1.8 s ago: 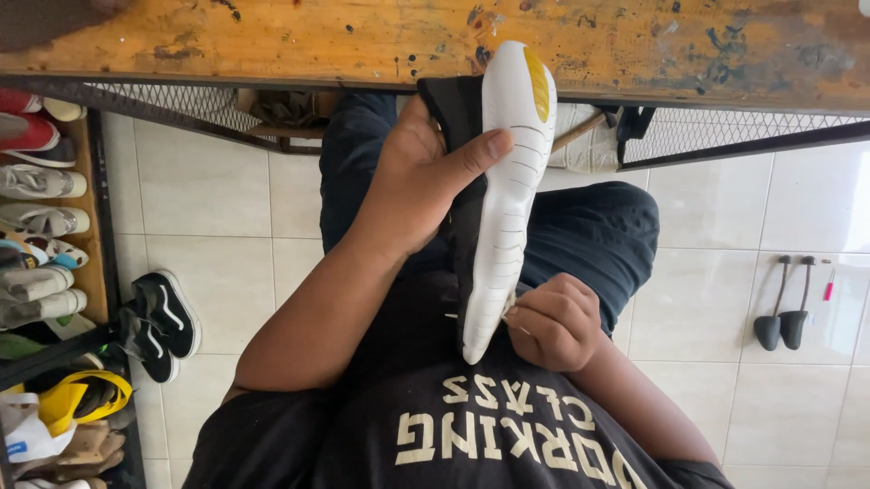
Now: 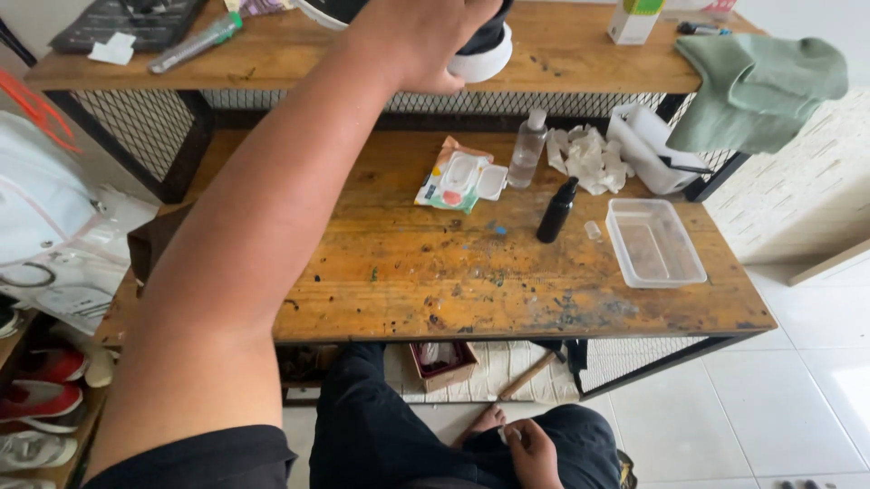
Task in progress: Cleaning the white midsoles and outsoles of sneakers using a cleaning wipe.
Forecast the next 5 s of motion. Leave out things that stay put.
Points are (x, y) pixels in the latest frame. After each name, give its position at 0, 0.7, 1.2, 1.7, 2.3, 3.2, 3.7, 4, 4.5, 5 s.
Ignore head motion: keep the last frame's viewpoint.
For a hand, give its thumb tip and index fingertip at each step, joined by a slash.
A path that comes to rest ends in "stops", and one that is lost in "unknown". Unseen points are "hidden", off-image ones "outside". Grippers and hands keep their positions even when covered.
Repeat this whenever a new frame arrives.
black sneaker with white sole: (455, 34) outside (407, 11) (409, 28) (413, 55) (413, 55) hidden hidden hidden hidden
black sneaker with white sole: hidden hidden hidden (309, 234) (308, 207) (334, 211) (356, 249) (363, 246) (370, 253) (365, 264)
left hand: (449, 82)/(478, 8) (454, 65)/(477, 3) (448, 64)/outside unknown

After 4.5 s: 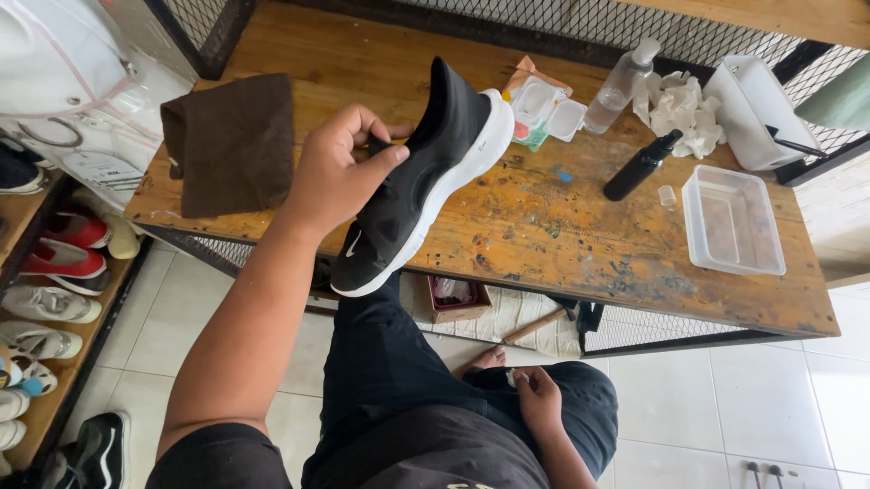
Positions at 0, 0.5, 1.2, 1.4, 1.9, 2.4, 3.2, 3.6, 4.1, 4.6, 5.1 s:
black sneaker with white sole: (424, 179) (417, 190) (423, 171) (425, 176) (429, 177) (405, 178) stops
small crumpled white cleaning wipe: (515, 378) (514, 377) (516, 377) (516, 376) (515, 376) (512, 376) (583, 247) (561, 203) (552, 208) stops
left hand: (403, 152)/(383, 149) (410, 168)/(395, 162) (420, 153)/(424, 150) (423, 157)/(428, 156) (432, 167)/(436, 138) (464, 289)/(469, 295) (541, 225)/(545, 206) (559, 211)/(561, 189) (546, 211)/(552, 202) (555, 208)/(553, 208) (555, 210)/(548, 213)
right hand: (518, 375)/(515, 378) (517, 376)/(515, 379) (518, 376)/(515, 379) (518, 376)/(515, 378) (518, 375)/(515, 378) (516, 374)/(513, 378) (590, 251)/(597, 251) (570, 208)/(574, 206) (558, 215)/(562, 208) (555, 212)/(561, 212) (552, 214)/(559, 215)

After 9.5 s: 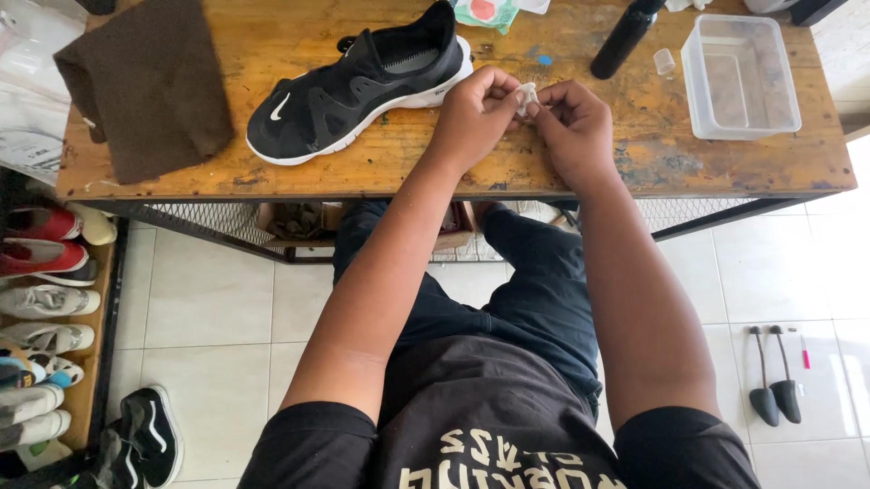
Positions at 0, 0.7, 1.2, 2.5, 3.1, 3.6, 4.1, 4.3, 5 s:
black sneaker with white sole: (360, 88) (360, 88) (360, 88) (360, 88) (360, 88) (373, 101) (370, 114) (376, 121) (378, 132)
small crumpled white cleaning wipe: (527, 98) (527, 97) (526, 97) (531, 94) (527, 95) outside (501, 8) (498, 16) (496, 19)
left hand: (524, 92)/(522, 97) (524, 92)/(522, 96) (524, 92)/(521, 97) (523, 103)/(522, 93) (436, 65)/(423, 33) (385, 91)/(360, 20) (407, 76)/(389, 32) (422, 60)/(402, 20) (433, 13)/outside
right hand: (530, 106)/(537, 107) (530, 106)/(537, 106) (529, 105)/(535, 104) (537, 101)/(542, 97) (534, 102)/(542, 96) (502, 9)/outside (503, 20)/outside (499, 24)/(502, 8) (499, 27)/(499, 8)

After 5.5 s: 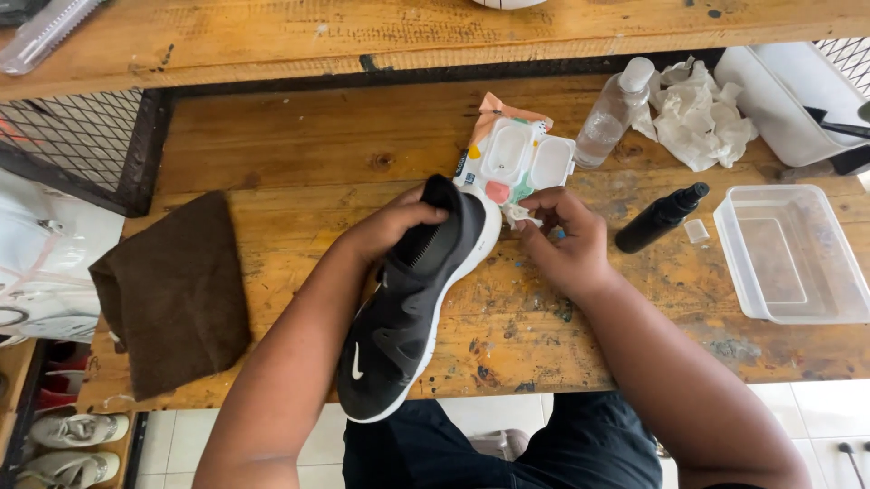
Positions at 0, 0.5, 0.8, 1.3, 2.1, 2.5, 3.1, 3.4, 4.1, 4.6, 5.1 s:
small crumpled white cleaning wipe: (521, 216) (517, 215) (509, 220) (506, 225) (493, 236) (494, 238) (501, 245) (501, 247) (501, 237) (497, 256) (506, 235)
left hand: (443, 213)/(461, 195) (436, 219)/(473, 176) (433, 222)/(471, 181) stops
right hand: (522, 220)/(527, 205) (519, 219)/(523, 203) (516, 221)/(510, 210) (510, 223)/(503, 212) (491, 230)/(496, 235) (493, 234)/(490, 232) (490, 237)/(489, 236) (490, 243)/(489, 239) (493, 237)/(493, 236) (489, 248)/(484, 245) (496, 234)/(493, 232)

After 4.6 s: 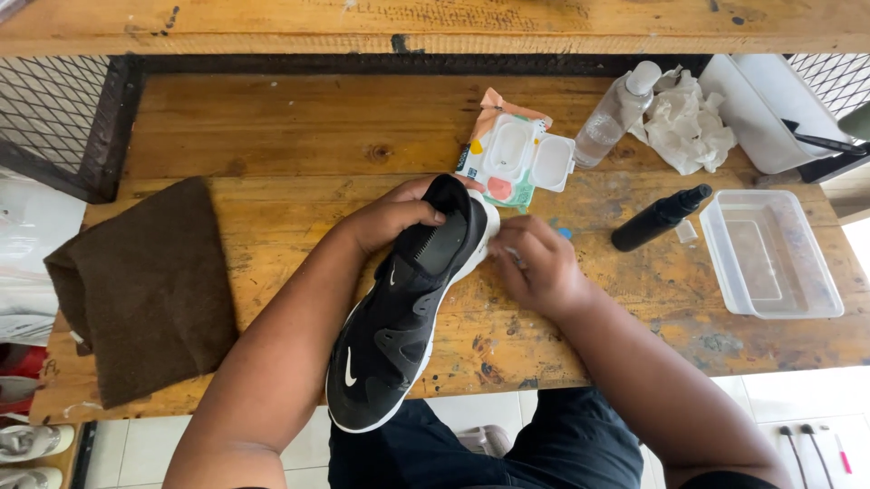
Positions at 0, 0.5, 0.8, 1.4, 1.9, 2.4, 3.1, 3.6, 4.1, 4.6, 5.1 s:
small crumpled white cleaning wipe: (506, 253) (515, 232) (517, 230) (515, 227) (511, 243) (518, 223) (516, 224) (502, 232) (512, 213) (508, 231) (498, 216)
right hand: (498, 244)/(492, 241) (505, 230)/(502, 228) (505, 227)/(502, 226) (505, 225)/(501, 225) (501, 236)/(496, 232) (508, 216)/(505, 220) (507, 220)/(505, 222) (506, 235)/(501, 238) (517, 212)/(512, 209) (508, 226)/(501, 228) (509, 221)/(503, 222)

